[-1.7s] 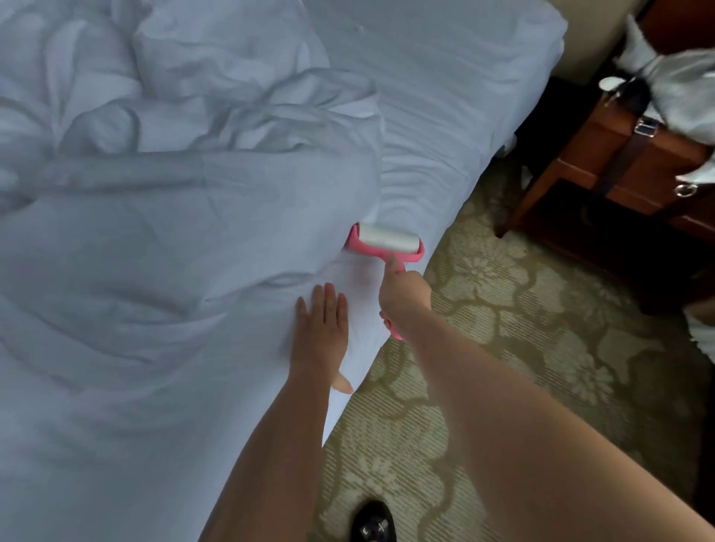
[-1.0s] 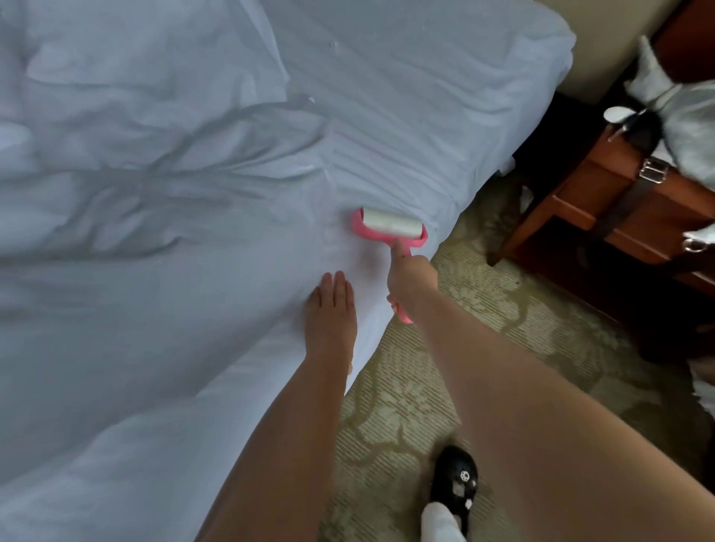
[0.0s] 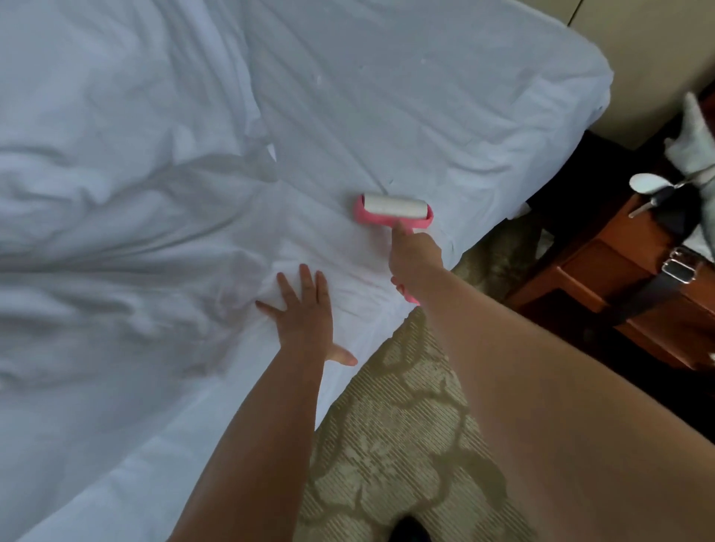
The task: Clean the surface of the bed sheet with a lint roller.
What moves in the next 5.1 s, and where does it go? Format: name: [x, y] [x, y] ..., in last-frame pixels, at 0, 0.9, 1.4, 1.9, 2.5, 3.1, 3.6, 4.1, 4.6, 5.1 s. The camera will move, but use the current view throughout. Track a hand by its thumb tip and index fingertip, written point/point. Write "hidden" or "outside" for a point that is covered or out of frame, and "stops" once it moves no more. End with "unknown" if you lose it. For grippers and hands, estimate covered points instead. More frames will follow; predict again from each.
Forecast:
pink lint roller: [395, 219] [391, 145] [359, 76] [341, 41] [355, 41] [378, 57] [320, 21] [311, 16] [378, 49] [465, 66]
left hand: [357, 361]/[315, 270] [386, 232]/[321, 181] [377, 164]/[304, 127] [370, 148]/[306, 111] [386, 137]/[319, 112] [407, 139]/[344, 118] [369, 107]/[302, 89] [364, 102]/[299, 82] [398, 134]/[340, 103] [448, 150]/[388, 124]
right hand: [400, 232]/[394, 241] [395, 145]/[401, 171] [367, 80]/[366, 101] [344, 44]/[349, 60] [358, 47]/[366, 57] [383, 61]/[393, 69] [322, 29]/[328, 23] [313, 18]/[328, 29] [380, 49]/[394, 61] [471, 60]/[476, 87]

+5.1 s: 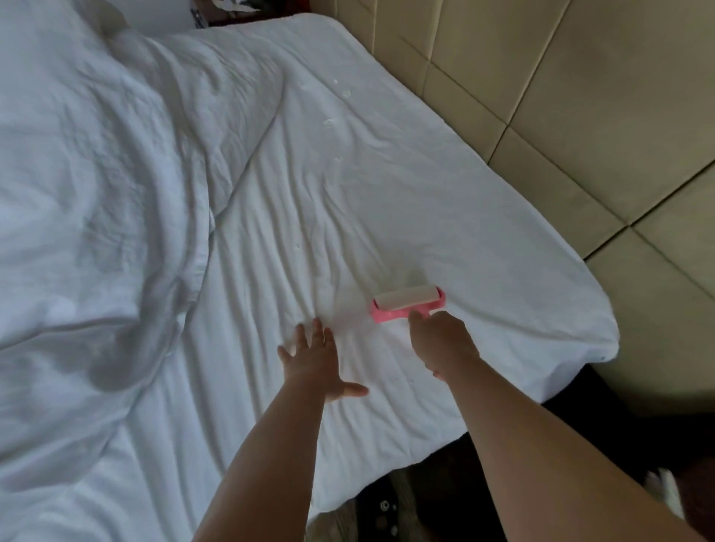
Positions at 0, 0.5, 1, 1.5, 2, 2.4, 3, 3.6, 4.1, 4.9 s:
pink lint roller: [412, 308] [403, 281] [380, 208] [407, 272] [335, 276] [313, 247] [312, 240] [362, 210] [341, 157] [316, 95]
left hand: [366, 389]/[324, 323] [374, 356]/[333, 292] [376, 330]/[332, 268] [361, 366]/[324, 312] [336, 369]/[291, 310] [334, 346]/[278, 287] [327, 334]/[275, 281] [341, 291]/[307, 253] [356, 220]/[308, 194] [342, 158]/[299, 144]
right hand: [419, 308]/[420, 334] [410, 278]/[411, 304] [384, 206]/[386, 225] [411, 269]/[413, 297] [347, 281]/[349, 302] [317, 244]/[326, 265] [319, 237]/[325, 255] [370, 210]/[371, 231] [345, 164]/[350, 177] [318, 95]/[321, 115]

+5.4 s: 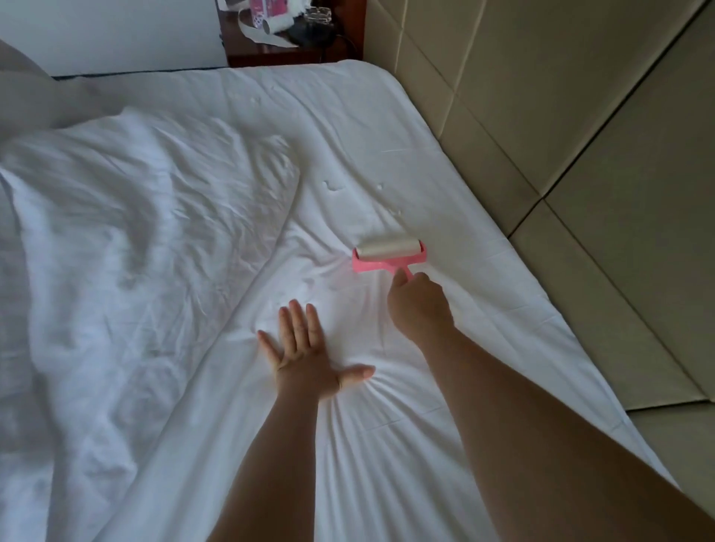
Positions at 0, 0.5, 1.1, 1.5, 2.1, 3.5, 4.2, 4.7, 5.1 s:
pink lint roller: [392, 260] [375, 207] [363, 163] [377, 192] [343, 171] [440, 327] outside outside outside
left hand: [375, 365]/[305, 303] [361, 299]/[322, 266] [352, 286]/[329, 257] [353, 283]/[330, 256] [350, 281]/[330, 253] [389, 393]/[366, 352] outside outside outside
right hand: [406, 267]/[408, 285] [389, 224]/[389, 229] [371, 167]/[369, 186] [386, 195]/[383, 217] [365, 181]/[363, 184] [468, 334]/[456, 353] outside outside outside

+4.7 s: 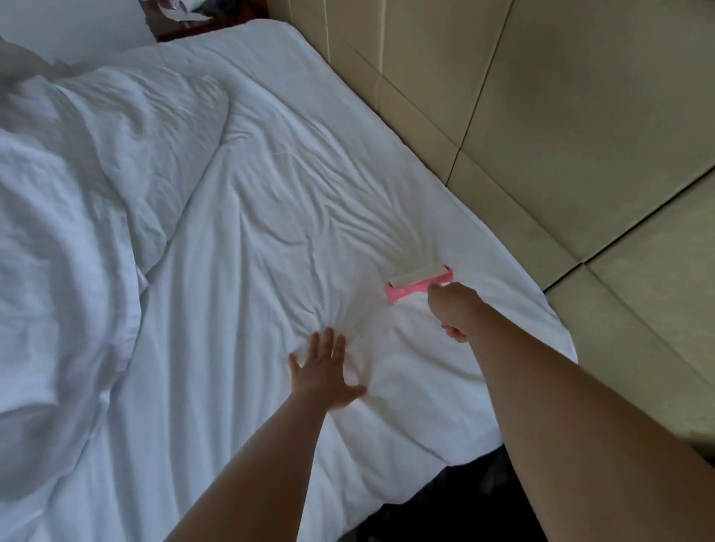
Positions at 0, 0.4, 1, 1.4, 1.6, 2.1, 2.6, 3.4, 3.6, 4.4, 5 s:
pink lint roller: [422, 287] [411, 287] [442, 247] [427, 204] [419, 186] [428, 198] [469, 268] [428, 184] [435, 193] [477, 330] [260, 419]
left hand: [364, 384]/[338, 330] [353, 392]/[338, 341] [412, 331]/[381, 287] [420, 281]/[383, 232] [418, 271]/[382, 217] [417, 268]/[385, 216] [423, 345]/[399, 271] [419, 269]/[378, 215] [420, 265]/[379, 212] [375, 400]/[361, 332] outside/[175, 491]
right hand: [439, 286]/[438, 306] [410, 303]/[417, 317] [445, 252]/[455, 273] [432, 211]/[437, 232] [425, 193]/[431, 212] [434, 205]/[442, 223] [480, 277]/[488, 298] [436, 191]/[444, 208] [444, 200]/[452, 217] [491, 343]/[503, 377] [280, 429]/[301, 456]

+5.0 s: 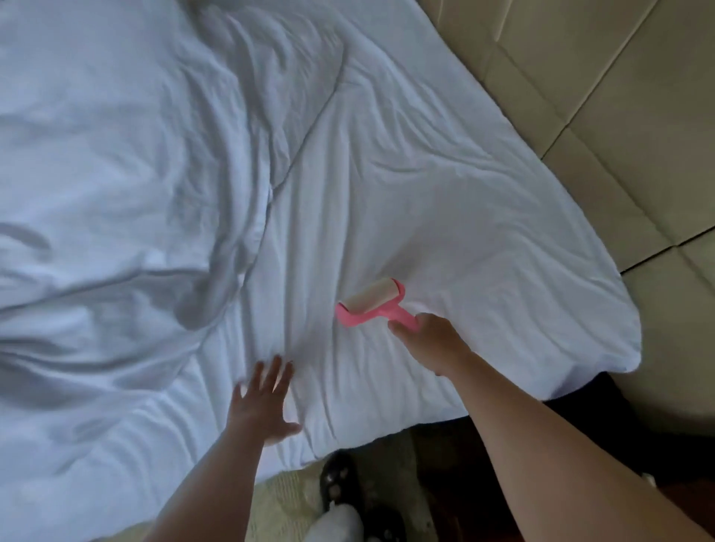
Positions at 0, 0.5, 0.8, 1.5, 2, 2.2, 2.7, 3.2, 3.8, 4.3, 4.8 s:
pink lint roller: [377, 308] [222, 414] [133, 476] outside outside outside outside outside outside outside outside
left hand: [301, 423]/[286, 359] [160, 504]/[146, 435] outside/[31, 477] outside outside outside outside outside outside outside outside
right hand: [393, 318]/[406, 342] [246, 416]/[271, 417] [159, 480]/[185, 463] outside outside outside outside outside outside outside outside

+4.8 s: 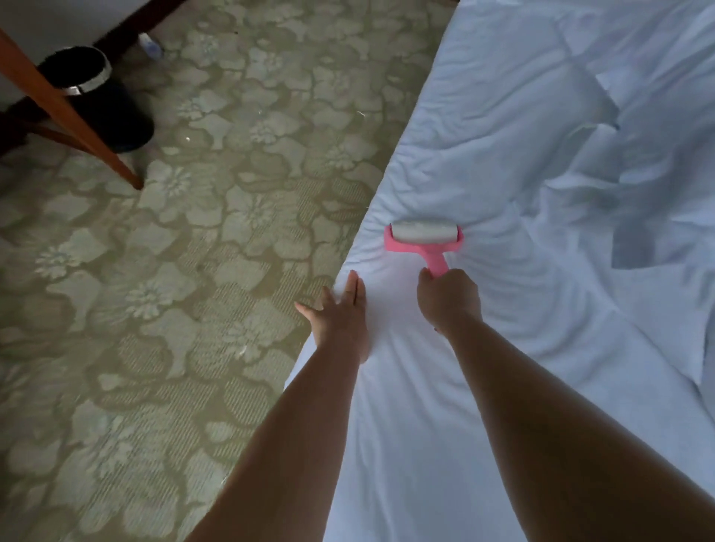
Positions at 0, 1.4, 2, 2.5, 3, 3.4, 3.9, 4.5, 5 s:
pink lint roller: [426, 246] [449, 103] [486, 23] outside outside outside outside outside outside
left hand: [351, 335]/[353, 277] [385, 167]/[412, 148] [433, 62]/[457, 48] [435, 25]/[458, 18] outside outside outside outside [609, 6]/[642, 12]
right hand: [425, 267]/[432, 286] [447, 113]/[446, 134] [483, 31]/[482, 51] outside outside outside outside outside outside

